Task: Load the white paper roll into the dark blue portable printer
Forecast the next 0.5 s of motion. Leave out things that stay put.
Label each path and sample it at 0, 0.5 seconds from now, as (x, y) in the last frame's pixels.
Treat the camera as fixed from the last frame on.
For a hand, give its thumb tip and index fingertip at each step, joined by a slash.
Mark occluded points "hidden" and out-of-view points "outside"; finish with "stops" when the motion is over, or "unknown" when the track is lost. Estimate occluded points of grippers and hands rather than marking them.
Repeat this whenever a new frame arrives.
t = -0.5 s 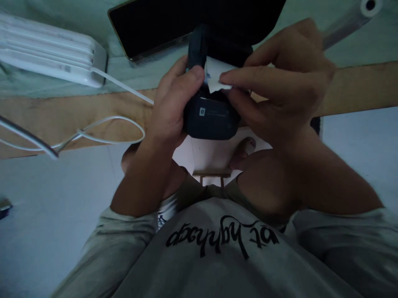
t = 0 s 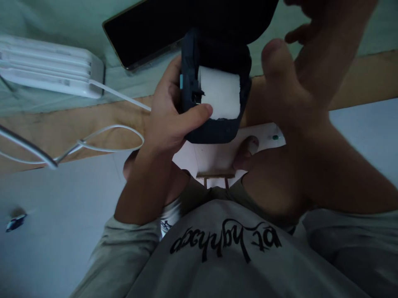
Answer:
white paper roll: (220, 91) (218, 113)
left hand: (210, 118)/(203, 71) (207, 90)/(207, 61)
right hand: (277, 43)/outside (236, 98)/(233, 31)

